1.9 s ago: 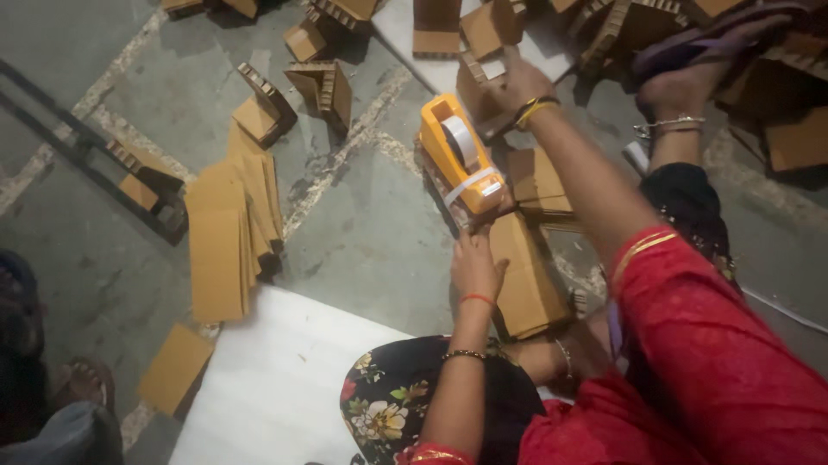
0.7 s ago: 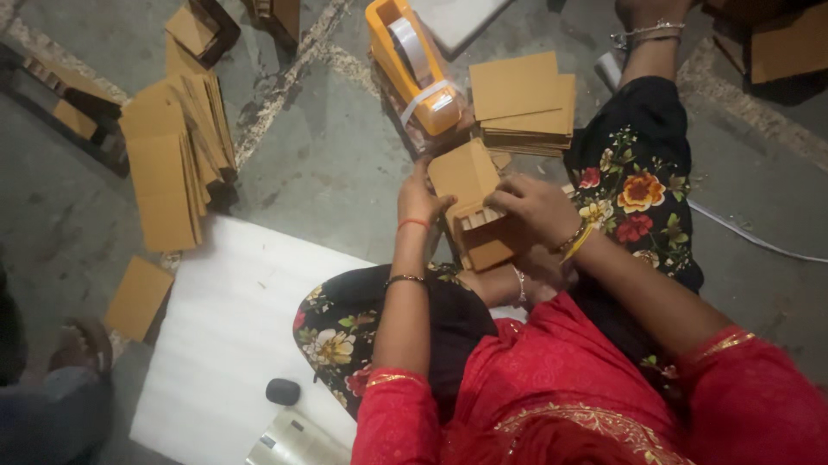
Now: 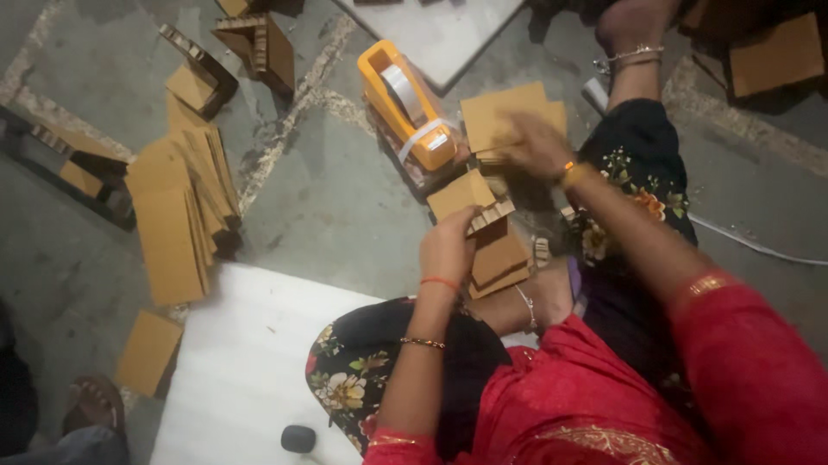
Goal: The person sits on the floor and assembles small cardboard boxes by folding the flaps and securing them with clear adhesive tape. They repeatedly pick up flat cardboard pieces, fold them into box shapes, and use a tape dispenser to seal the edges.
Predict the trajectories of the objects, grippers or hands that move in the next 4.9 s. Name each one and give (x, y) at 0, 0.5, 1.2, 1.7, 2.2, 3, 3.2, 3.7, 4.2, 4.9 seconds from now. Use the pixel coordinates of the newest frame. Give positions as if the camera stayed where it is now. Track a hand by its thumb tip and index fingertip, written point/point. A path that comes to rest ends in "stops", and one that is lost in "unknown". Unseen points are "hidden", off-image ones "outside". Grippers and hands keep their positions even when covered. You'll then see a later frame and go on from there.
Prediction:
L-shaped honeycomb cardboard piece: (494, 235) (493, 223) (492, 225) (488, 220) (486, 216) (501, 215) (525, 225) (491, 185) (470, 215) (477, 203)
small flat brown card: (505, 116) (506, 120) (498, 233) hidden hidden hidden hidden hidden hidden hidden
left hand: (472, 240)/(479, 210) (468, 230)/(480, 200) (484, 247)/(489, 207) (455, 220)/(467, 195) (459, 217)/(464, 202) (473, 217)/(477, 200) (509, 235)/(514, 224) (475, 229)/(424, 200) (450, 216)/(447, 195) (454, 213)/(452, 187)
right hand: (499, 156)/(503, 116) (510, 126)/(529, 81) (496, 229)/(498, 189) (466, 141)/(464, 119) (496, 218)/(504, 230) (482, 186)/(499, 182) (523, 191)/(514, 171) (511, 197)/(535, 160) (476, 159)/(474, 156) (490, 191)/(496, 198)

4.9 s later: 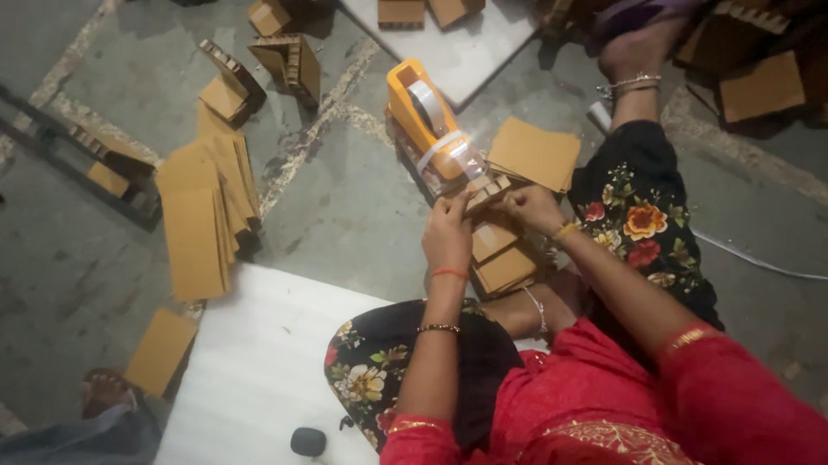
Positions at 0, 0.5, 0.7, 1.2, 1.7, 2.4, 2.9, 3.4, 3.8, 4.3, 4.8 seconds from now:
L-shaped honeycomb cardboard piece: (489, 213) (489, 219) (503, 213) (514, 226) (490, 218) (485, 211) (490, 208) (548, 240) outside hidden hidden
L-shaped honeycomb cardboard piece: hidden hidden hidden hidden hidden hidden hidden hidden outside outside (502, 264)
left hand: (468, 220)/(468, 195) (456, 224)/(468, 195) (475, 225)/(491, 200) (503, 235)/(496, 194) (469, 223)/(470, 199) (472, 220)/(462, 202) (475, 216)/(472, 198) (513, 236)/(506, 204) (456, 213)/(429, 197) (460, 221)/(428, 198) (460, 226)/(434, 197)
right hand: (501, 203)/(506, 211) (461, 173)/(462, 177) (499, 191)/(492, 193) (508, 227)/(508, 203) (444, 134)/(449, 130) (492, 211)/(491, 180) (467, 175)/(468, 175) (569, 243)/(565, 211) (564, 46)/(563, 21) (541, 19)/(549, 3) (544, 253)/(541, 227)

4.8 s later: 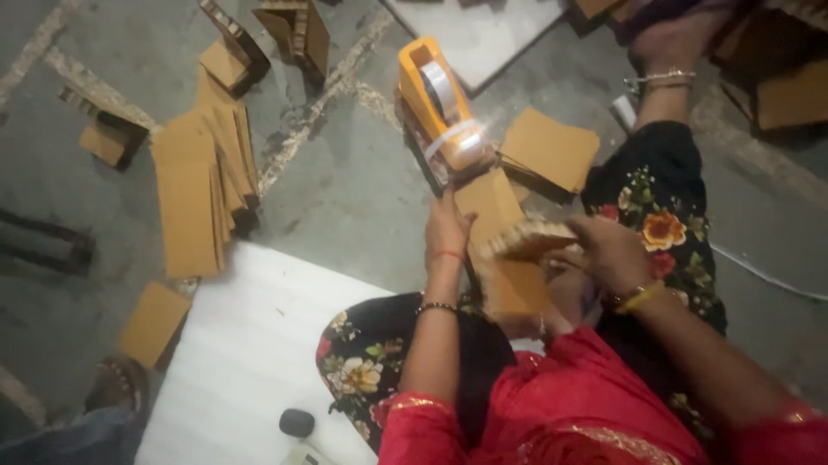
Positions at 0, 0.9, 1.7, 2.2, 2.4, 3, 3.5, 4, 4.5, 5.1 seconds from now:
L-shaped honeycomb cardboard piece: (520, 261) (522, 245) (521, 240) (517, 244) (517, 232) (510, 234) (510, 220) (508, 213) (511, 219) (497, 193)
small flat brown card: (549, 147) (549, 147) (543, 122) (559, 214) (523, 243) (510, 240) hidden hidden hidden hidden
left hand: (477, 217)/(452, 185) (504, 240)/(505, 214) (498, 239)/(502, 208) (501, 230)/(507, 202) (500, 231)/(506, 206) (500, 239)/(500, 208) (479, 217)/(487, 186) (480, 214)/(489, 186) (478, 217)/(492, 190) (482, 210)/(450, 190)
right hand: (565, 253)/(564, 225) (549, 193)/(552, 183) (552, 155)/(565, 127) (583, 221)/(605, 213) (534, 251)/(555, 207) (512, 233)/(515, 193) (467, 129)/(471, 124) (520, 208)/(530, 183) (490, 176)/(496, 174) (520, 231)/(530, 188)

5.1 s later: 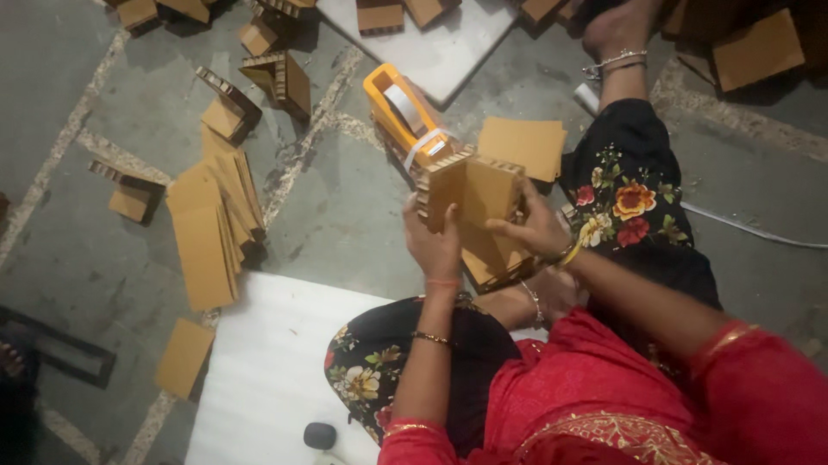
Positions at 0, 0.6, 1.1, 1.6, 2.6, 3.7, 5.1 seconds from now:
L-shaped honeycomb cardboard piece: (466, 191) (477, 211) (472, 206) (476, 215) (487, 222) (467, 198) (469, 205)
left hand: (455, 209)/(423, 195) (453, 209)/(450, 188) (450, 211)/(440, 192) (459, 219)/(451, 200) (469, 223)/(460, 208) (446, 206)/(440, 178) (452, 201)/(439, 178)
right hand: (495, 224)/(501, 183) (477, 152)/(472, 146) (485, 204)/(501, 214) (494, 213)/(496, 215) (499, 222)/(502, 168) (441, 144)/(445, 120) (459, 161)/(470, 158)

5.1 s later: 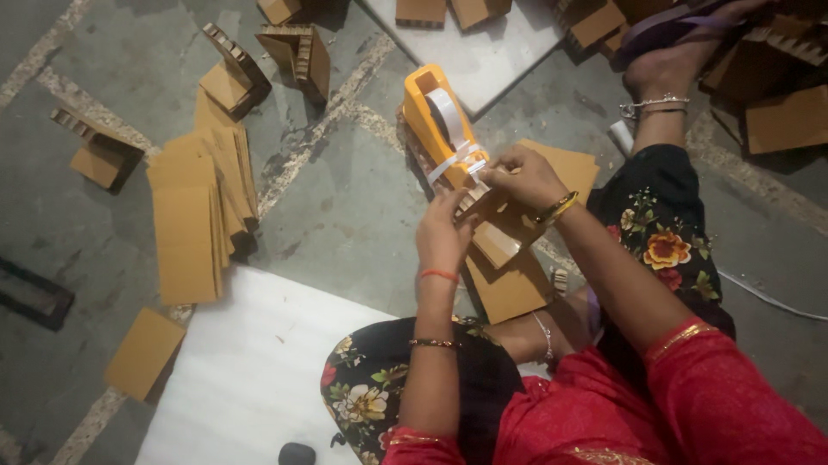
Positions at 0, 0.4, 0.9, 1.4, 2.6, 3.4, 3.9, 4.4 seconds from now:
left hand: (474, 217)/(464, 191) (470, 220)/(465, 190) (469, 218)/(465, 191) (467, 220)/(464, 191) (475, 223)/(473, 193) (483, 222)/(473, 195) (479, 220)/(479, 186) (481, 223)/(480, 188)
right hand: (485, 175)/(494, 173) (489, 176)/(487, 176) (489, 173)/(487, 174) (490, 174)/(490, 174) (498, 178)/(499, 183) (489, 172)/(488, 178) (483, 175)/(492, 179) (481, 174)/(512, 153)

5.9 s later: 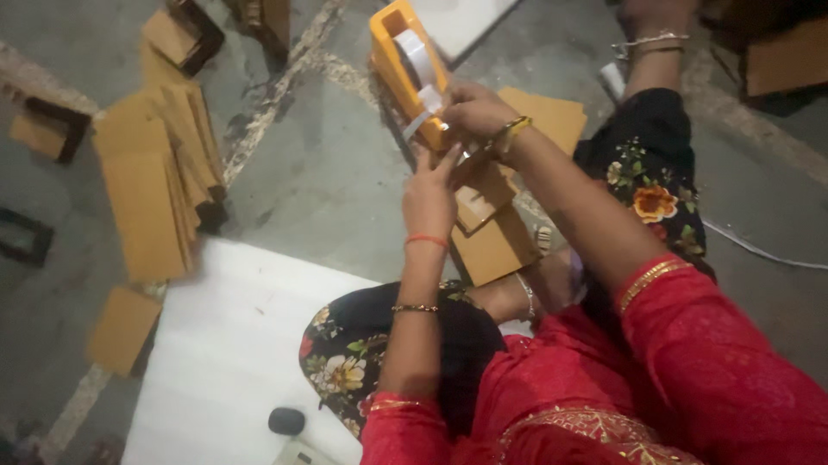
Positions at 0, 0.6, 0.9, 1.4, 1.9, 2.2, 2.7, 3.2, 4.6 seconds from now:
L-shaped honeycomb cardboard piece: (480, 189) (480, 188) (478, 191) (485, 188) (498, 208) (505, 212) (366, 213) (386, 232) (386, 232)
left hand: (442, 181)/(459, 148) (442, 181)/(457, 144) (445, 178)/(456, 146) (467, 186)/(487, 153) (509, 238)/(527, 227) (520, 260)/(536, 247) (355, 232)/(315, 221) (439, 71)/(397, 36) (421, 82)/(402, 27)
right hand: (445, 114)/(446, 114) (458, 137)/(474, 132) (448, 139)/(453, 141) (474, 135)/(476, 143) (539, 221)/(525, 195) (527, 205)/(525, 160) (558, 160)/(547, 161) (559, 156)/(545, 159) (556, 162)/(545, 165)

